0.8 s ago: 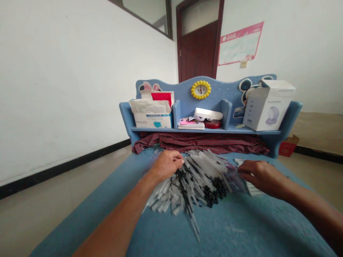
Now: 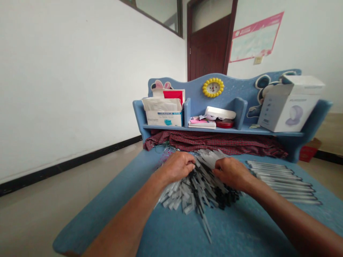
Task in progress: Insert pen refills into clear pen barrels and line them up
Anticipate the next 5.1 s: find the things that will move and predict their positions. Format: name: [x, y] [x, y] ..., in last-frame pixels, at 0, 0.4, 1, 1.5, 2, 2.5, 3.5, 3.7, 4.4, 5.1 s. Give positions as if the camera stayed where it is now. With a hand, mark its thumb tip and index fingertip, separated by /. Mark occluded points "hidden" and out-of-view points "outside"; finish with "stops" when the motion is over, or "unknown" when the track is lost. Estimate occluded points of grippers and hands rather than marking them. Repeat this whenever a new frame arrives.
clear pen barrel: hidden [212, 156] [217, 151] [212, 152] [207, 153] [209, 155] hidden hidden [214, 180] [214, 180]
black pen tip: hidden hidden hidden hidden hidden hidden hidden [200, 160] [208, 156] [207, 156]
left hand: [193, 168]/[196, 169] [204, 179]/[205, 181] [195, 142]/[194, 141] [190, 139]/[190, 137] [195, 143]/[195, 141] [207, 153]/[207, 152] [197, 173]/[199, 176] [200, 163]/[201, 166] [212, 157]/[211, 158] [211, 156]/[210, 158]
right hand: [215, 169]/[219, 175] [221, 158]/[221, 160] [222, 157]/[217, 153] [217, 162]/[209, 155] [215, 166]/[203, 149] [216, 167]/[206, 142] [220, 161]/[210, 139] [219, 163]/[209, 140] [215, 171]/[207, 138] [210, 169]/[211, 157]

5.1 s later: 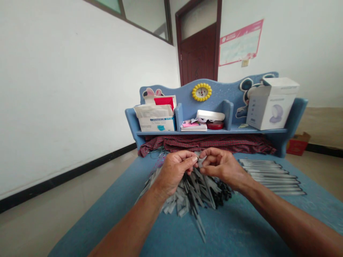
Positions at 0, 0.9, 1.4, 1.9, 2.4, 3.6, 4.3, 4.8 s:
clear pen barrel: [204, 181] [204, 185] [205, 187] [205, 184] [201, 171] [201, 179] [203, 181] [203, 181]
black pen tip: [197, 158] [197, 160] [197, 159] [196, 159] [195, 161] [195, 166] stops
left hand: [200, 159]/[199, 161] [201, 161]/[200, 164] [200, 161]/[200, 164] [198, 159]/[199, 161] [198, 160]/[199, 161] [195, 164]/[197, 163] [195, 163]/[190, 172] [195, 167]/[194, 169]
right hand: [199, 171]/[200, 159] [197, 173]/[201, 158] [198, 167]/[201, 166] [197, 162]/[197, 167] [197, 168]/[202, 168] [196, 168]/[196, 177] [195, 169]/[196, 180] [195, 169]/[197, 180]

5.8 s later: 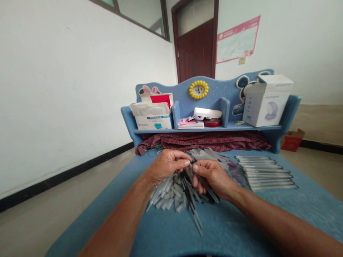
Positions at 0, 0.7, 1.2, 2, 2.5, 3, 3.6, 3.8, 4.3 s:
clear pen barrel: [200, 178] [205, 174] [198, 162] [155, 145] [152, 148] [157, 150] [169, 156] [169, 154] [177, 155]
clear pen cap: hidden hidden hidden hidden hidden [188, 170] [192, 167] [192, 165] [196, 164]
left hand: [191, 163]/[192, 165] [194, 161]/[194, 163] [202, 165]/[201, 170] [165, 139]/[165, 143] [166, 141]/[167, 146] [167, 141]/[168, 145] [180, 148]/[178, 152] [180, 149]/[178, 153] [185, 151]/[184, 154]
right hand: [192, 166]/[194, 177] [197, 159]/[196, 166] [199, 155]/[198, 159] [194, 165]/[193, 168] [191, 167]/[192, 168] [187, 173]/[190, 176] [191, 167]/[194, 171] [191, 167]/[194, 170] [199, 168]/[199, 170]

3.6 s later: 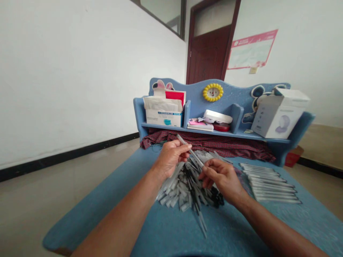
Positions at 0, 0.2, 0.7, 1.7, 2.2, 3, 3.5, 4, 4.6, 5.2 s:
clear pen barrel: [190, 151] [191, 150] [197, 152] [249, 155] [254, 160] [260, 167] stops
clear pen barrel: hidden hidden hidden hidden hidden hidden hidden hidden [210, 156] [214, 165]
left hand: [193, 146]/[190, 149] [193, 147]/[190, 151] [198, 149]/[195, 153] [208, 151]/[204, 161] [209, 159]/[203, 167] [192, 154]/[188, 161] [187, 160]/[185, 165] [203, 184]/[204, 187] [205, 176]/[206, 180] [198, 143]/[196, 144]
right hand: [202, 166]/[204, 171] [203, 166]/[205, 169] [209, 168]/[208, 171] [254, 161]/[248, 161] unknown

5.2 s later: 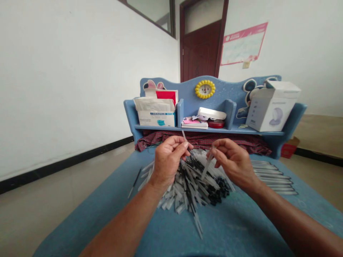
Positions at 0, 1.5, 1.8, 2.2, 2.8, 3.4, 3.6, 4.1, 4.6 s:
clear pen barrel: [207, 164] [202, 159] [210, 190] [207, 193] [211, 189] [211, 186] [211, 187] [207, 181] [202, 176]
black pen refill: [187, 145] [195, 150] hidden hidden hidden hidden hidden hidden hidden
left hand: [189, 143]/[188, 144] [199, 154]/[200, 155] [142, 156]/[132, 158] [128, 190]/[121, 188] [138, 178]/[139, 171] [185, 176]/[189, 173] [212, 176]/[216, 167] [212, 171]/[214, 168] [208, 167]/[210, 164]
right hand: [212, 150]/[213, 148] [201, 169]/[199, 152] [205, 169]/[206, 149] [204, 170]/[205, 148] [207, 167]/[206, 147] [209, 164]/[207, 152] [210, 163]/[208, 157] [223, 162]/[221, 160] [234, 189]/[227, 191]

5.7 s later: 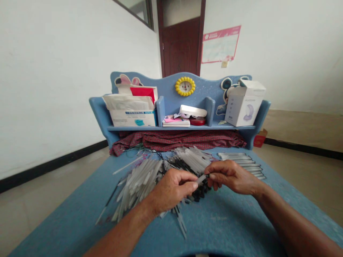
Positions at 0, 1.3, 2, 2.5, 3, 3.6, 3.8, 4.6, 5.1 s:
clear pen barrel: [199, 180] [198, 180] [197, 184] [198, 188] [198, 188] [198, 190] stops
black pen tip: [207, 176] [205, 176] [204, 181] [204, 185] [204, 186] [203, 187] stops
left hand: [198, 186]/[202, 192] [196, 186]/[195, 196] [195, 189]/[196, 200] [195, 194]/[198, 201] [195, 194]/[197, 202] [195, 195]/[196, 205] [195, 195]/[195, 206] stops
right hand: [208, 177]/[205, 181] [206, 176]/[200, 181] [203, 183]/[201, 187] [204, 184]/[209, 197] [202, 184]/[211, 194] [200, 185]/[209, 195] [200, 184]/[210, 195] [200, 187]/[210, 194] [200, 189]/[210, 195]

